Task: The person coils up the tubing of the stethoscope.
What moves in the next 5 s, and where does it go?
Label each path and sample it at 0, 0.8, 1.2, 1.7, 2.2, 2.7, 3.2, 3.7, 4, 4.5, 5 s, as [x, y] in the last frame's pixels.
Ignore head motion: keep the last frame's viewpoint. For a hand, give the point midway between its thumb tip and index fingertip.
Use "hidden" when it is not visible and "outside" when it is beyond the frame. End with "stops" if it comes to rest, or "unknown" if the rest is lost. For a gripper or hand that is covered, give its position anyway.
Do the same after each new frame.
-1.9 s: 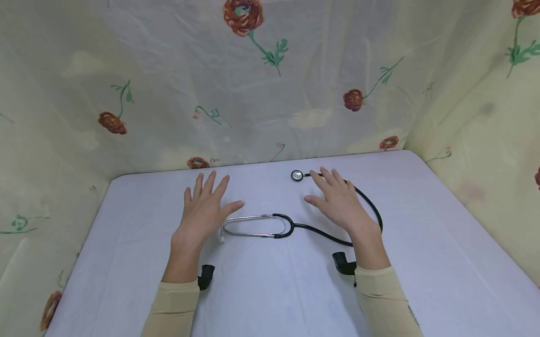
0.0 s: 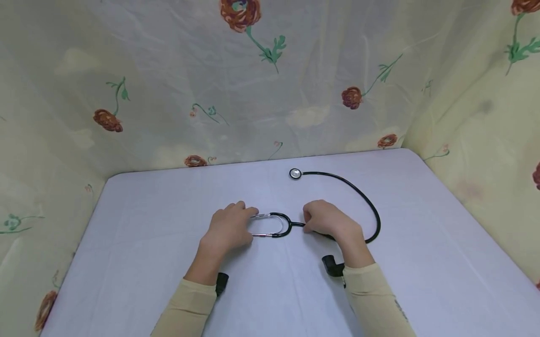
black and silver stethoscope: [292, 224] [293, 218] [293, 215] [293, 212] [291, 210] [292, 208] [298, 215] [305, 220] [304, 219] [303, 210] [287, 185]
left hand: [263, 219] [268, 223] [270, 222] [270, 219] [269, 214] [271, 216] [283, 224] [296, 231] [296, 228] [298, 221] [283, 206]
right hand: [314, 224] [318, 219] [317, 216] [318, 213] [323, 214] [317, 202] [307, 201] [301, 205] [298, 206] [299, 202] [286, 204]

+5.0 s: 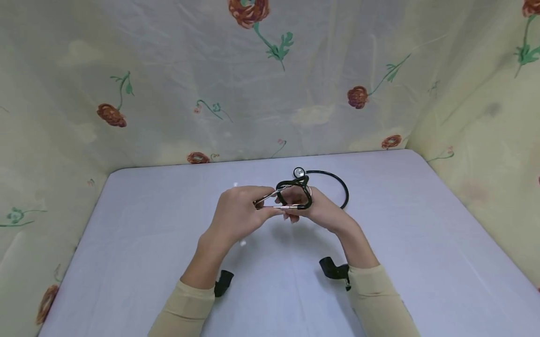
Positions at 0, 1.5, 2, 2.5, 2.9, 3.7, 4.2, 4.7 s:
black and silver stethoscope: [291, 184] [284, 190] [293, 210] [299, 214] [298, 214] [284, 187] [267, 175] [264, 179]
left hand: [288, 205] [282, 208] [292, 222] [298, 229] [301, 228] [288, 202] [274, 189] [272, 191]
right hand: [290, 203] [299, 207] [305, 198] [307, 199] [306, 201] [299, 193] [297, 197] [295, 206]

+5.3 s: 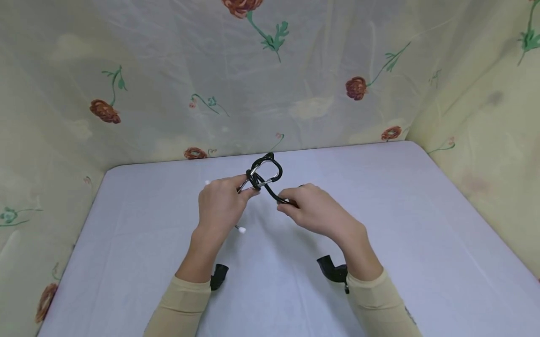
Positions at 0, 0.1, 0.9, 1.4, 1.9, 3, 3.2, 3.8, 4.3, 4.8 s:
black and silver stethoscope: [258, 176] [258, 176] [275, 205] [292, 223] [296, 225] [260, 174] [258, 174] [257, 174] [255, 177] [264, 189]
left hand: [266, 190] [266, 190] [281, 215] [294, 231] [299, 233] [269, 184] [268, 184] [266, 184] [266, 185] [273, 198]
right hand: [291, 207] [290, 208] [296, 213] [307, 205] [306, 203] [290, 196] [288, 199] [291, 208] [292, 216] [291, 208]

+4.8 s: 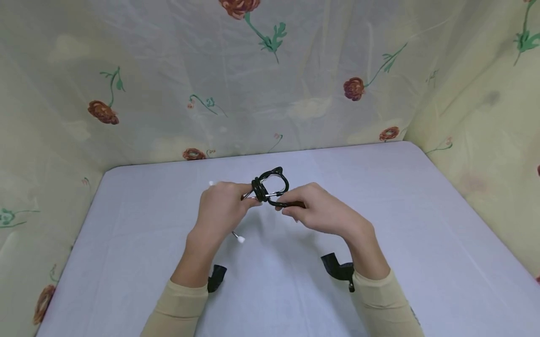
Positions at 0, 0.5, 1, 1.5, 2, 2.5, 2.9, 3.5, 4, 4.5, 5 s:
black and silver stethoscope: [262, 189] [283, 209] [285, 213] [291, 216] [288, 205] [277, 184] [267, 173] [265, 173] [267, 174] stops
left hand: [271, 198] [285, 218] [289, 220] [293, 223] [291, 213] [284, 197] [274, 185] [272, 184] [275, 185] [279, 184] [280, 185]
right hand: [289, 208] [298, 199] [301, 195] [305, 194] [307, 188] [300, 188] [293, 186] [286, 193] [285, 188] [290, 175] [288, 168]

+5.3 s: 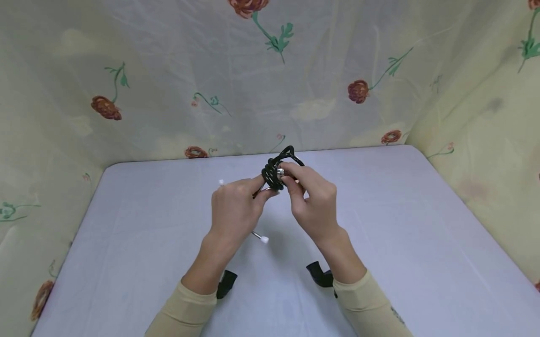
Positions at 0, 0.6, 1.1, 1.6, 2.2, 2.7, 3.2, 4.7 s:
black and silver stethoscope: [274, 173] [275, 173] [277, 174] [281, 175] [281, 174] [282, 176] stops
right hand: [292, 170] [295, 168] [298, 168] [299, 168] [301, 165] [304, 166] [303, 167] [302, 170]

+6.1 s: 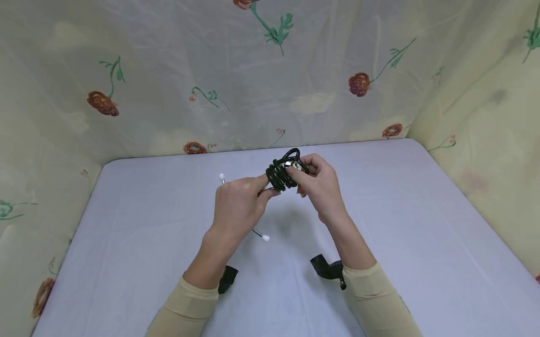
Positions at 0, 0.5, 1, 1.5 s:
black and silver stethoscope: [281, 174] [277, 191] [275, 200] [268, 205]
left hand: [284, 190] [277, 204] [278, 209] [270, 211]
right hand: [300, 167] [310, 173] [311, 176] [309, 178]

